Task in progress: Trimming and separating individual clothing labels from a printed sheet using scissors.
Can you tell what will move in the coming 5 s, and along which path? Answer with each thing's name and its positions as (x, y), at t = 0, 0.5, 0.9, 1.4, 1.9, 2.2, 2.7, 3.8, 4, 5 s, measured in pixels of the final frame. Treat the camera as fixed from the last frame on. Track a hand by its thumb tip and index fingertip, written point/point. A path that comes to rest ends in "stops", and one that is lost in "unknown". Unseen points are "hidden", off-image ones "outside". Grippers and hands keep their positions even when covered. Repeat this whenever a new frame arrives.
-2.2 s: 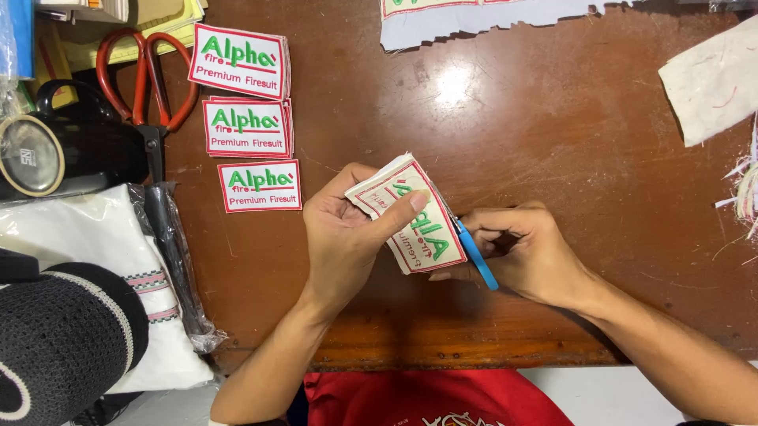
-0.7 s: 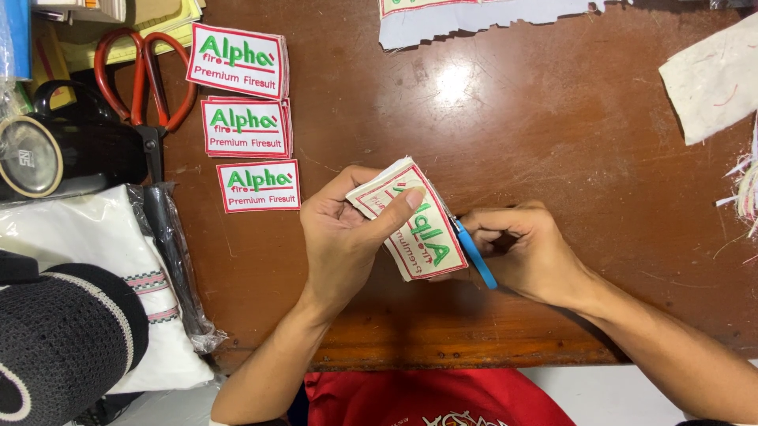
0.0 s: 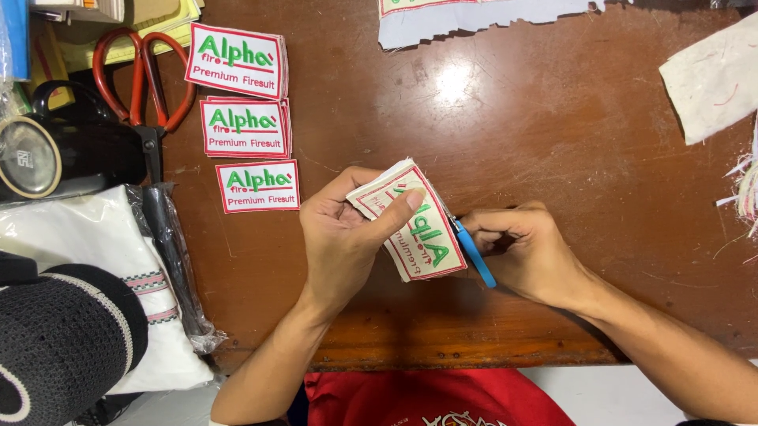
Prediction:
cream embroidered Alpha label piece: (410, 220) (410, 221) (409, 221) (412, 223) (415, 226) (411, 224) (421, 224) (399, 199) (368, 186) (378, 193)
blue-handled scissors: (463, 237) (463, 239) (466, 237) (464, 237) (464, 236) (473, 219) (530, 172) (532, 184) (490, 221) (460, 237)
left hand: (414, 196)/(398, 183) (415, 196)/(400, 183) (413, 195)/(398, 182) (418, 198)/(402, 183) (422, 201)/(406, 188) (416, 197)/(402, 184) (436, 212)/(421, 167) (457, 210)/(443, 192) (423, 196)/(410, 174) (434, 207)/(390, 166)
right hand: (443, 270)/(458, 266) (440, 275)/(457, 269) (438, 274)/(454, 266) (447, 268)/(456, 266) (454, 267)/(459, 263) (449, 251)/(456, 247) (474, 196)/(490, 186) (469, 201)/(493, 187) (451, 263)/(463, 232) (431, 286)/(439, 257)

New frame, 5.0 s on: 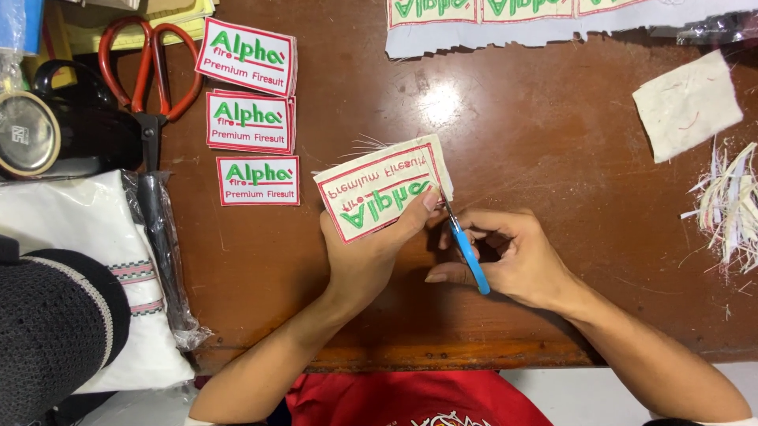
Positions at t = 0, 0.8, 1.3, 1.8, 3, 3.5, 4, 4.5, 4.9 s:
left hand: (435, 203)/(395, 163) (442, 202)/(395, 160) (442, 200)/(403, 160) (443, 199)/(412, 175) (445, 202)/(418, 184) stops

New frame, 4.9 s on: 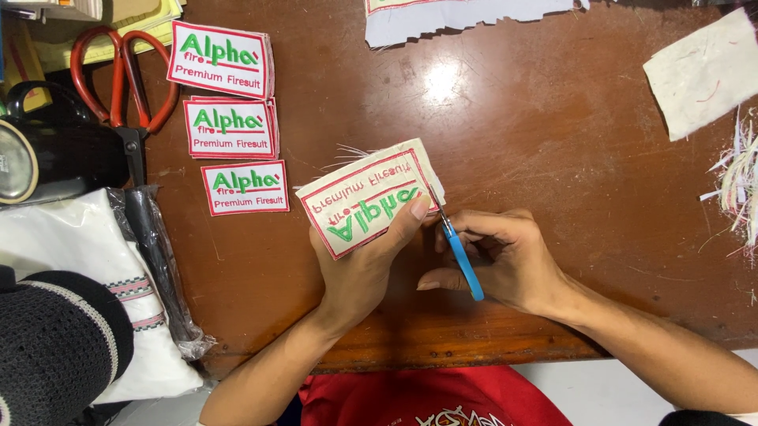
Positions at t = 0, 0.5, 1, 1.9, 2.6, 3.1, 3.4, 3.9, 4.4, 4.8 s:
cream embroidered Alpha label piece: (370, 199) (359, 194) (353, 192) (357, 191) (360, 194) (369, 198) (369, 198) (374, 203) stops

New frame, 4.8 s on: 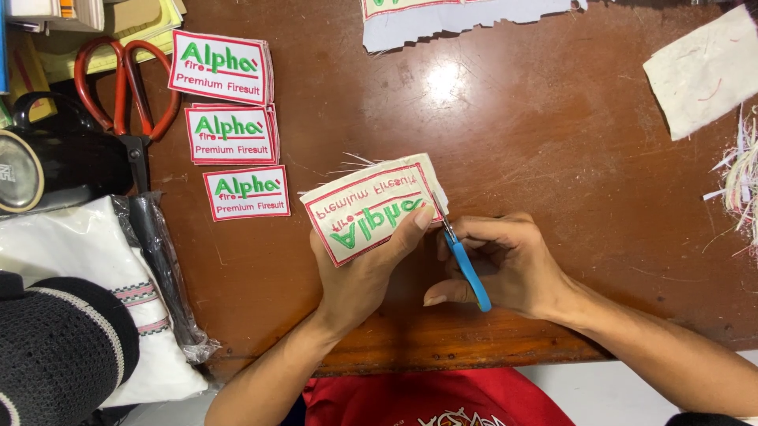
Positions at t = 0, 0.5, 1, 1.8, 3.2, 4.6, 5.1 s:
cream embroidered Alpha label piece: (374, 208) (373, 206) (374, 204) (376, 207) (377, 210) (381, 174) (381, 185)
blue-handled scissors: (455, 244) (454, 242) (452, 243) (453, 244) (453, 244) (458, 219) (456, 224)
left hand: (434, 213)/(413, 196) (434, 212)/(411, 197) (437, 210)/(411, 194) (434, 210)/(410, 199) (434, 212)/(420, 203) (439, 180)/(407, 153) (441, 198)/(406, 168)
right hand: (425, 289)/(438, 262) (428, 283)/(439, 259) (425, 291)/(437, 266) (423, 294)/(436, 267) (426, 287)/(443, 267) (422, 270)/(432, 239) (417, 267)/(429, 236)

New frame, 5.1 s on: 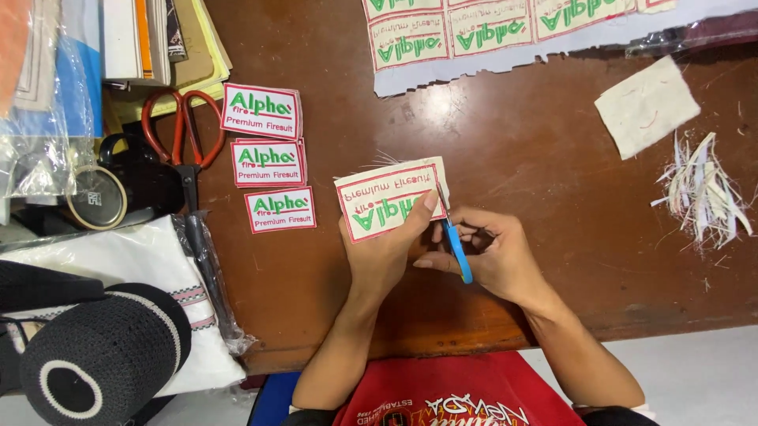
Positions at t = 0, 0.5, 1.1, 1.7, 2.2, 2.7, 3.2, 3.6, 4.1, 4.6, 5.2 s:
left hand: (439, 207)/(411, 185) (439, 209)/(414, 191) (438, 205)/(414, 191) (438, 208)/(415, 195) (442, 206)/(419, 197) (446, 208)/(423, 196) (443, 204)/(420, 192) (441, 203)/(420, 190) (440, 201)/(418, 191) (442, 202)/(420, 195) (430, 200)/(414, 194)

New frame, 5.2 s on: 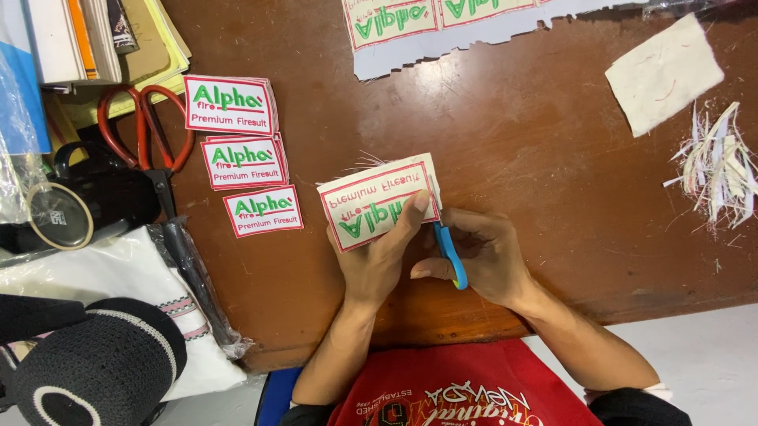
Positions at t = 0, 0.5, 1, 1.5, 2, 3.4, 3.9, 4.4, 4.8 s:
cream embroidered Alpha label piece: (380, 202) (381, 204) (380, 203) (385, 204) (387, 203) (387, 203) (395, 200) (396, 224) (391, 220)
left hand: (422, 198)/(404, 192) (422, 200)/(405, 194) (428, 199)/(411, 196) (433, 201)/(416, 195) (431, 205)/(410, 198) (433, 200)/(417, 198) (404, 201)/(393, 191) (427, 222)/(419, 209) (419, 212)/(416, 203)
right hand: (407, 264)/(420, 247) (407, 267)/(420, 246) (404, 266)/(418, 246) (407, 270)/(419, 244) (409, 261)/(415, 232) (409, 262)/(423, 244) (422, 266)/(434, 244) (422, 283)/(431, 261) (426, 282)/(430, 259)

